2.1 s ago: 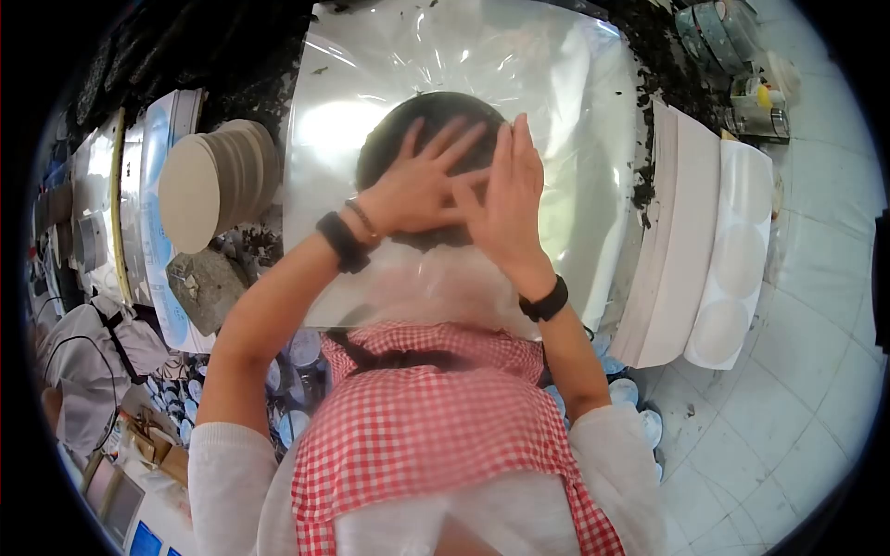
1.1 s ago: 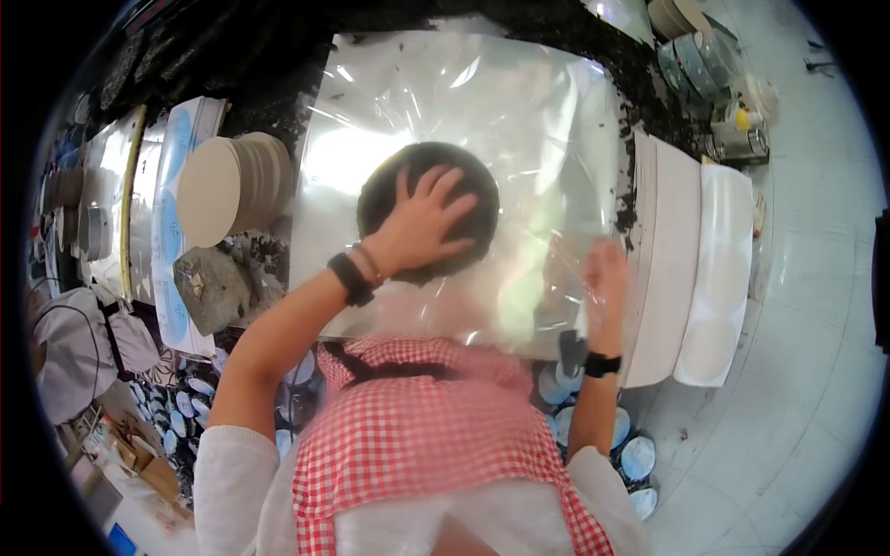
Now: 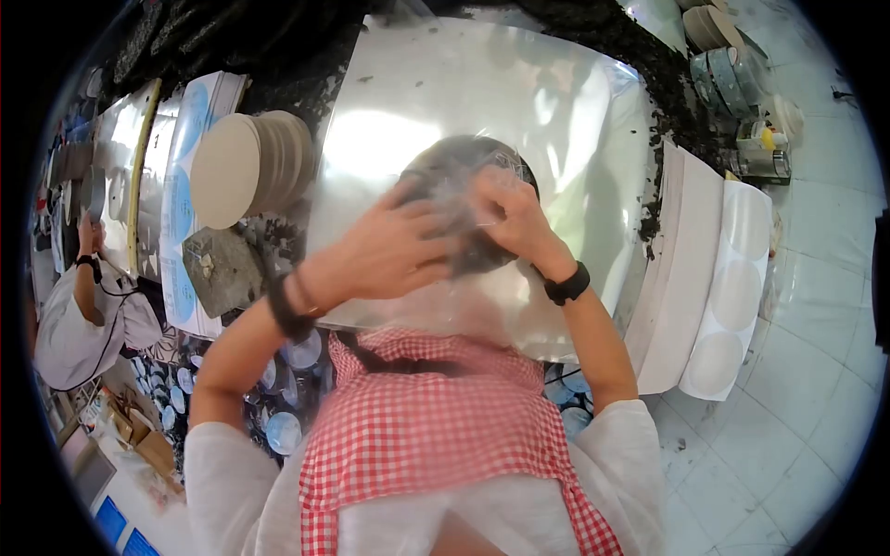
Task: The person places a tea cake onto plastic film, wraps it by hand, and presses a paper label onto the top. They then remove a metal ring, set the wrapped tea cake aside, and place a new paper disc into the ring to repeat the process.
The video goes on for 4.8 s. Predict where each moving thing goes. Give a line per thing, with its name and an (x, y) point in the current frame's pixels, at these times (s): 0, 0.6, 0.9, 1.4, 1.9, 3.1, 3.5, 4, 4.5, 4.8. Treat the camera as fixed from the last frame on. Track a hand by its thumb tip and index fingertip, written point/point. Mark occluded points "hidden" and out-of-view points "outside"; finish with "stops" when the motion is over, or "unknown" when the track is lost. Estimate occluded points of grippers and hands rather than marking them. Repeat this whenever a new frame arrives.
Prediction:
dark round tea cake: (467, 203) (486, 201) (487, 199) (491, 198) (490, 196) (472, 204) stops
clear plastic film: (453, 208) (470, 209) (470, 211) (478, 192) (490, 200) (470, 204) stops
round blue label: hidden hidden hidden hidden hidden hidden hidden hidden (743, 358) (726, 370)
white label backing sheet: (733, 292) (733, 292) (733, 292) (733, 292) (733, 292) (746, 301) (737, 284) (736, 263) (738, 298) (734, 303)
left hand: (441, 258)/(456, 239) (457, 252)/(456, 241) (421, 284)/(437, 265) (461, 224)/(451, 170) (487, 210)/(490, 203) (480, 225)/(501, 196) (479, 224)/(499, 193) (480, 224)/(499, 191) (479, 225)/(498, 191) (489, 231)/(497, 194)
right hand: (476, 209)/(479, 200) (469, 228)/(443, 186) (471, 227)/(443, 182) (464, 233)/(444, 180) (493, 218)/(498, 188) (709, 281)/(730, 280) (723, 339)/(750, 337) (704, 334)/(725, 324) (707, 297)/(720, 279) (715, 241)/(738, 244)

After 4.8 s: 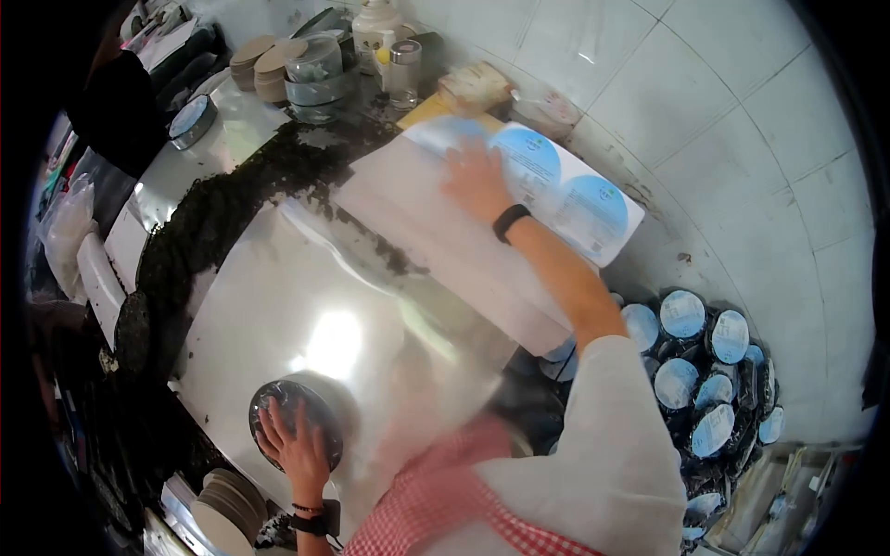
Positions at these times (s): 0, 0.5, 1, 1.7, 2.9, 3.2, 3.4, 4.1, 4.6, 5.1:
dark round tea cake: (295, 427) (295, 425) (296, 426) (297, 425) (293, 426) (293, 428) (288, 432) (287, 433) (294, 444) (283, 452)
metal ring mold: (299, 423) (299, 423) (299, 423) (299, 423) (299, 423) (299, 423) (299, 423) (295, 426) (295, 442) (358, 354)
clear plastic film: (295, 427) (295, 425) (296, 426) (297, 425) (293, 426) (293, 428) (288, 432) (287, 433) (294, 444) (283, 452)
round blue label: (591, 214) (582, 206) (587, 209) (586, 206) (281, 441) (280, 445) (286, 435) (280, 441) (288, 444) (280, 458)
left hand: (315, 429)/(297, 405) (316, 428)/(298, 406) (314, 428)/(297, 403) (310, 428)/(296, 402) (324, 437)/(299, 415) (322, 434)/(289, 413) (306, 438)/(276, 413) (243, 465)/(240, 435) (325, 434)/(295, 407) (280, 488)/(260, 470)
right hand: (442, 181)/(457, 150) (438, 156)/(457, 128) (494, 207)/(510, 175) (578, 229)/(588, 224) (332, 441)/(298, 442) (281, 441)/(260, 405) (285, 435)/(267, 401) (285, 467)/(257, 450) (297, 416)/(294, 407) (399, 359)/(403, 334)

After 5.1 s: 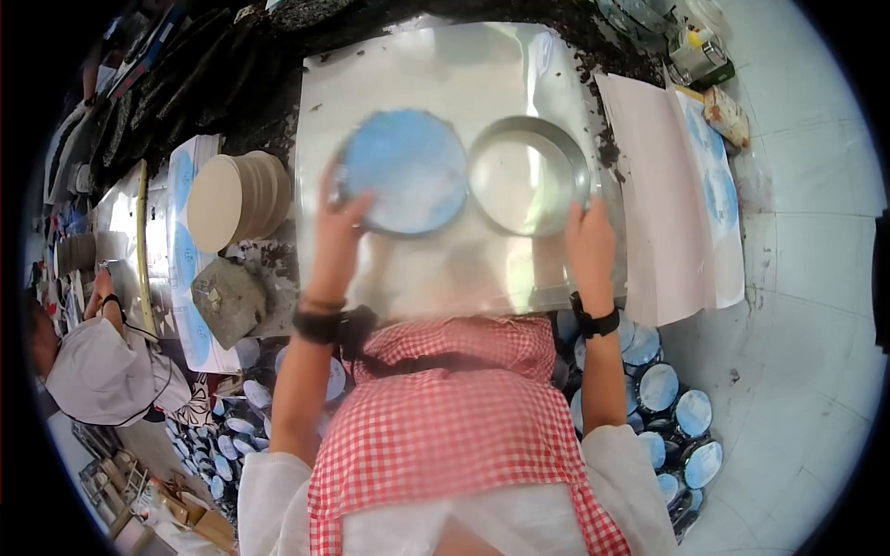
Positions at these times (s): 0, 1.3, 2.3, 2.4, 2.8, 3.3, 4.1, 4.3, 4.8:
dark round tea cake: hidden hidden outside outside outside (417, 146) (431, 174) (429, 175) (420, 175)
metal ring mold: (528, 177) (424, 160) stops
clear plastic film: hidden (435, 171) (422, 146) (422, 146) (431, 148) (433, 168) stops
printed blue paper disc: hidden hidden (156, 238) (174, 203) (419, 138) hidden hidden hidden hidden
left hand: (362, 198)/(349, 172) (357, 281)/(366, 261) (125, 283)/(125, 280) (163, 256)/(162, 252) (455, 154)/(451, 123) (310, 141)/(312, 125) (466, 203)/(474, 166) (468, 203)/(474, 165) (461, 200)/(462, 168)
right hand: (571, 207)/(587, 196) (434, 291)/(428, 243) (316, 18)/(310, 5) outside outside (460, 203)/(441, 173) (421, 126)/(418, 113) (447, 127)/(454, 119) (452, 148)/(454, 128)

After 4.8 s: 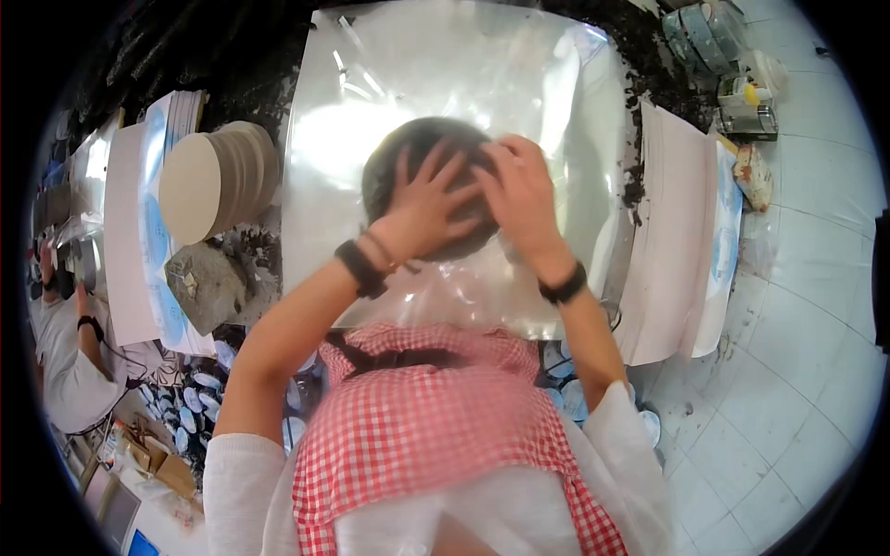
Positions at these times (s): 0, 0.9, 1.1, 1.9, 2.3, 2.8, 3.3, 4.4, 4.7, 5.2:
dark round tea cake: (434, 189) (431, 193) (435, 196) (446, 188) (445, 187) (446, 188) (448, 189) (441, 176) (445, 180) (453, 187)
clear plastic film: (445, 183) (462, 202) (452, 203) (429, 199) (421, 201) (398, 195) (453, 189) (423, 173) (425, 176) (427, 181)
round blue label: (722, 256) (722, 256) (722, 256) (722, 256) (722, 256) (722, 256) (722, 256) (722, 256) (724, 250) (743, 260)
left hand: (473, 222)/(481, 182) (462, 233)/(477, 196) (469, 235)/(484, 200) (408, 239)/(407, 224) (385, 283)/(377, 260) (376, 270)/(362, 224) (428, 195)/(435, 189) (449, 179)/(462, 149) unknown
right hand: (479, 173)/(488, 150) (498, 119)/(474, 118) (555, 211)/(563, 167) (442, 196)/(434, 178) (423, 218)/(417, 161) (425, 222)/(418, 166) (445, 209)/(445, 179) (645, 267)/(654, 254) (702, 248)/(711, 249) (755, 272)/(755, 280)

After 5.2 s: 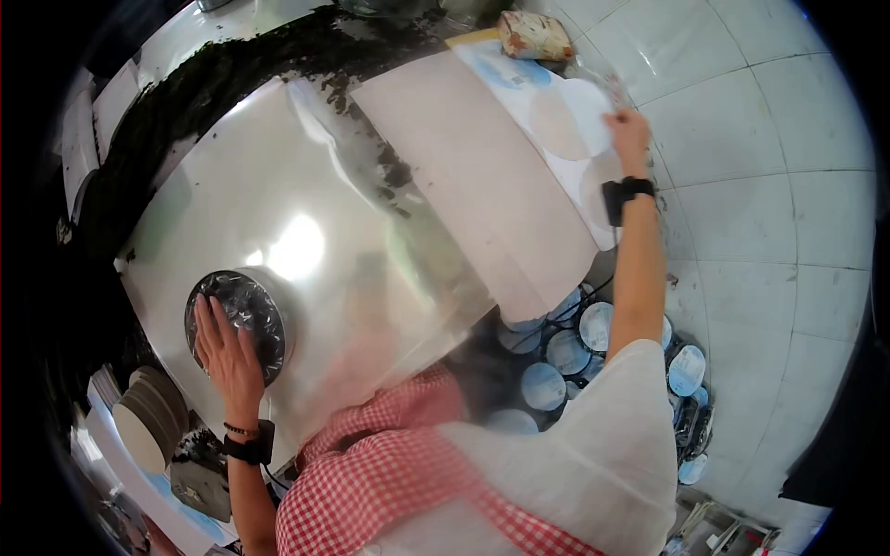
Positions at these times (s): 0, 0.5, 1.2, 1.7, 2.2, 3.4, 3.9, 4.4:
dark round tea cake: (236, 331) (232, 333) (235, 330) (224, 338) (215, 348) hidden hidden hidden
metal ring mold: (242, 328) (242, 328) (242, 328) (223, 340) (222, 343) (295, 263) (290, 436) (227, 311)
clear plastic film: (236, 331) (232, 333) (235, 330) (224, 338) (215, 348) hidden hidden hidden
clear plastic film: hidden hidden hidden hidden hidden (254, 340) (245, 347) (234, 347)
round blue label: (587, 114) (339, 186) (214, 346) (228, 336) (210, 353) hidden hidden hidden
left hand: (237, 330)/(215, 296) (237, 328)/(213, 301) (267, 334)/(232, 299) (182, 356)/(173, 326) (202, 359)/(181, 331) (260, 532)/(245, 515) (233, 402)/(229, 401) (250, 456)/(243, 445)
right hand: (604, 114)/(613, 121) (358, 251)/(349, 226) (220, 350)/(203, 307) (221, 346)/(202, 309) (250, 410)/(233, 398) (320, 340)/(318, 331) (348, 451)/(343, 448) (308, 487)/(273, 480)

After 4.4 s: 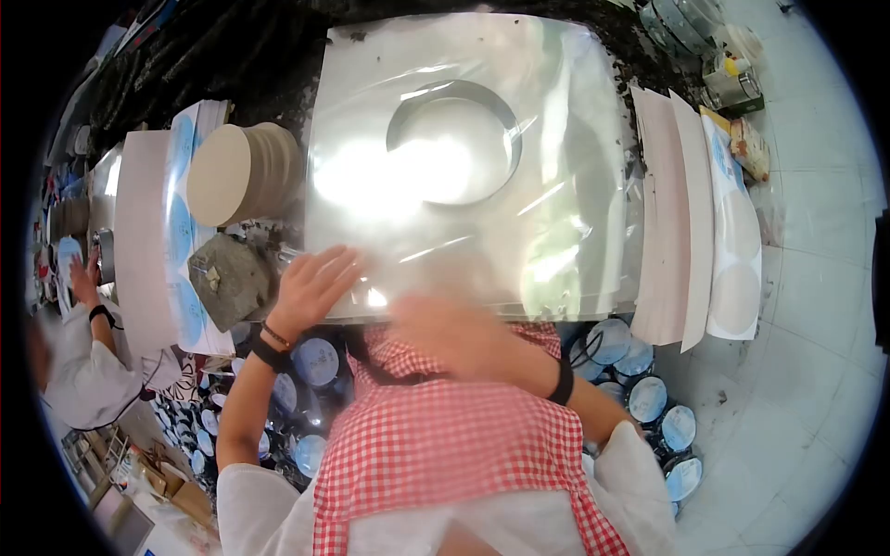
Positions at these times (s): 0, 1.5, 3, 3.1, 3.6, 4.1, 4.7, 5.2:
clear plastic film: (462, 170) (459, 147) (456, 157) (456, 157) (456, 157) (456, 157) (467, 167) (464, 153)
left hand: (343, 282)/(355, 264) (480, 172)/(489, 135) (493, 188)/(492, 150) (490, 187)/(489, 152) (475, 173)/(480, 146) (484, 201)/(481, 157) (480, 208)/(489, 164) (481, 200)/(487, 160)
right hand: (418, 348)/(395, 314) outside (489, 117)/(496, 103) (485, 133)/(489, 117) (466, 142)/(492, 104) (519, 184)/(569, 136) (534, 173)/(523, 150) (511, 190)/(516, 143)

